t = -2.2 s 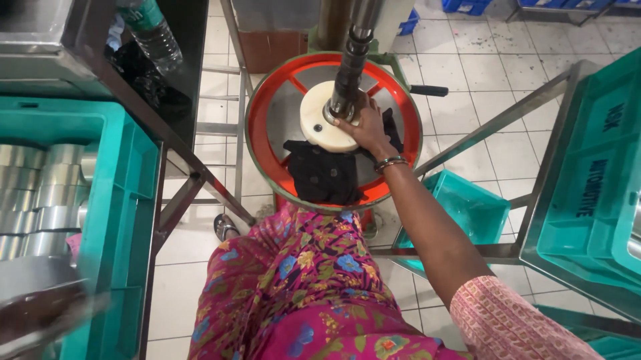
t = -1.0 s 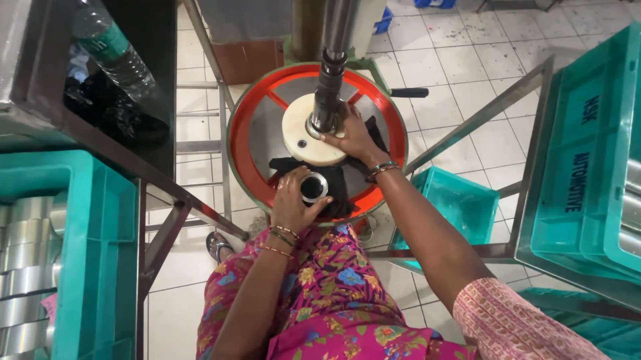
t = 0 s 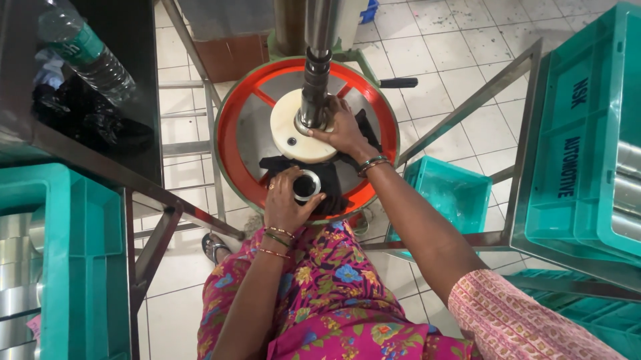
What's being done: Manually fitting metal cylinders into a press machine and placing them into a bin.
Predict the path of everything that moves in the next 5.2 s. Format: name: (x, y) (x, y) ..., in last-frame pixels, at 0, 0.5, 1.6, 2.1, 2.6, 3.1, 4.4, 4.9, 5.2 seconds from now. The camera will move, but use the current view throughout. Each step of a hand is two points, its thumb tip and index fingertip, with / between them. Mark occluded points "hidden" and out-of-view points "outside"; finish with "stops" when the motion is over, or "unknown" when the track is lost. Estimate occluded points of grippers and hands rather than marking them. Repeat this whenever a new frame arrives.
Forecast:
shiny metal cylinder sleeve: (311, 122) (310, 121) (311, 121) (310, 122) (311, 120) (312, 120) (323, 116) (330, 117) (323, 122)
shiny metal cylinder sleeve: (304, 185) (305, 185) (305, 184) (304, 185) (305, 185) (305, 184) (317, 180) (321, 180) (314, 184)
left hand: (324, 195)/(300, 171) (324, 195)/(300, 172) (323, 194)/(301, 172) (322, 194)/(300, 172) (321, 193)/(300, 172) (322, 193)/(299, 171) (334, 188)/(309, 167) (337, 190)/(316, 168) (331, 194)/(311, 172)

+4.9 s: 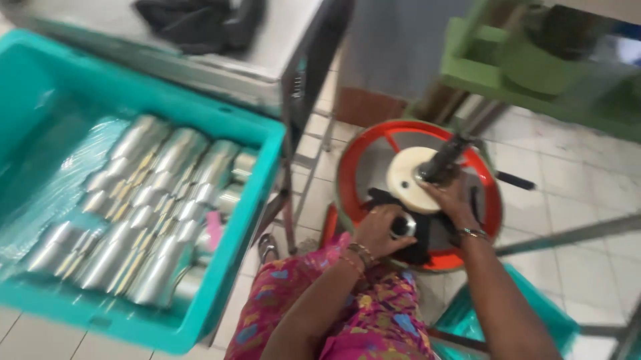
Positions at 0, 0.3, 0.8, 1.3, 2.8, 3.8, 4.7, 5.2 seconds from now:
shiny metal cylinder sleeve: (430, 175) (422, 177) (416, 178) (416, 178) (415, 176) (414, 176) (416, 177) (430, 180)
shiny metal cylinder sleeve: (402, 226) (396, 227) (395, 227) (394, 228) (383, 216) (374, 210) (385, 174) (396, 175)
left hand: (414, 242)/(401, 214) (407, 243)/(396, 215) (405, 243)/(393, 215) (404, 244)/(393, 217) (392, 229)/(376, 197) (383, 217)/(366, 193) (395, 188)/(378, 158) (403, 189)/(394, 155)
right hand: (418, 182)/(428, 166) (413, 184)/(429, 166) (408, 188)/(431, 165) (408, 189)/(431, 165) (407, 186)/(430, 163) (407, 186)/(429, 164) (407, 187)/(430, 160) (419, 192)/(443, 166)

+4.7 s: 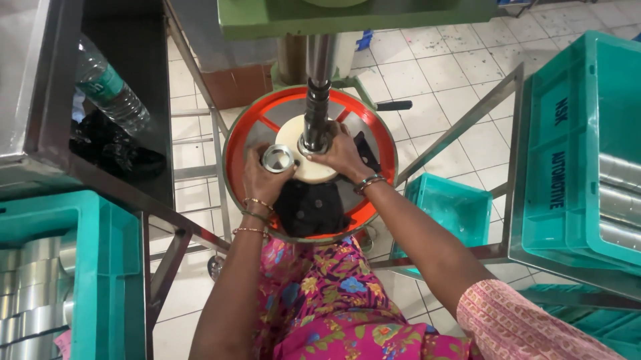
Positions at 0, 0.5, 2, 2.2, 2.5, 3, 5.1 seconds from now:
shiny metal cylinder sleeve: (314, 145) (325, 144) outside (635, 172) outside hidden hidden
shiny metal cylinder sleeve: (278, 159) (290, 154) (313, 137) (313, 137) (313, 137) (313, 137) (312, 146)
left hand: (296, 167)/(266, 145) (305, 164)/(281, 135) unknown
right hand: (310, 159)/(319, 123) (319, 160)/(331, 124) outside outside (637, 161)/outside (536, 121)/(537, 111) (312, 156)/(317, 122)

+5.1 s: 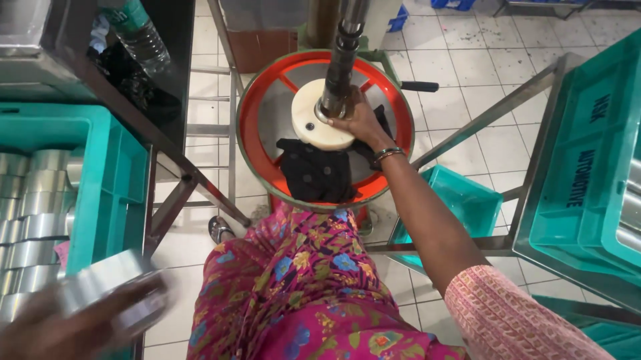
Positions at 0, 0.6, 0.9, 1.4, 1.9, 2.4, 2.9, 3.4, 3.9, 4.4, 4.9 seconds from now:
shiny metal cylinder sleeve: (115, 293) (316, 163) (319, 162) stops
left hand: (183, 319)/(184, 294) (325, 181)/(316, 173) (331, 174)/(314, 150) (332, 173)/(315, 153) stops

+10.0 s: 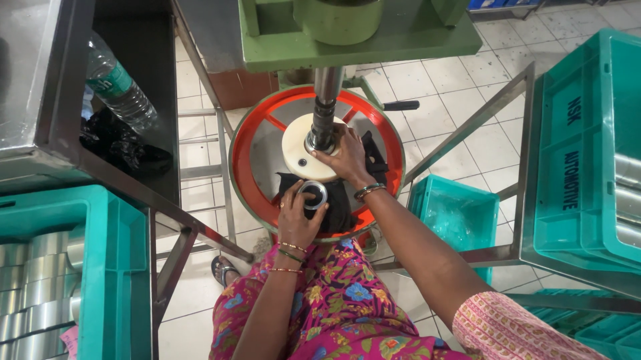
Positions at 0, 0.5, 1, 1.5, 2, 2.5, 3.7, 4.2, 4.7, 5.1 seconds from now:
shiny metal cylinder sleeve: (320, 143) (319, 143) (319, 144) (319, 145) (319, 144) (320, 147) (352, 147) (365, 140) (564, 137) (622, 122)
shiny metal cylinder sleeve: (312, 195) (312, 195) (311, 196) (308, 198) (302, 196) (293, 178) (317, 151) (326, 147) (313, 141) (313, 141)
left hand: (325, 205)/(310, 197) (324, 205)/(309, 197) (328, 208)/(299, 183) (325, 207)/(294, 183) (320, 202)/(285, 180) (311, 187)/(275, 164) (329, 160)/(304, 132) (335, 160)/(304, 123) (278, 203)/(265, 186) (262, 206)/(250, 191)
right hand: (312, 155)/(329, 127) (312, 155)/(330, 127) (312, 157)/(330, 128) (311, 159)/(326, 128) (313, 157)/(327, 127) (313, 163)/(326, 124) (343, 161)/(360, 127) (372, 136)/(373, 131) (610, 144)/(570, 126) outside

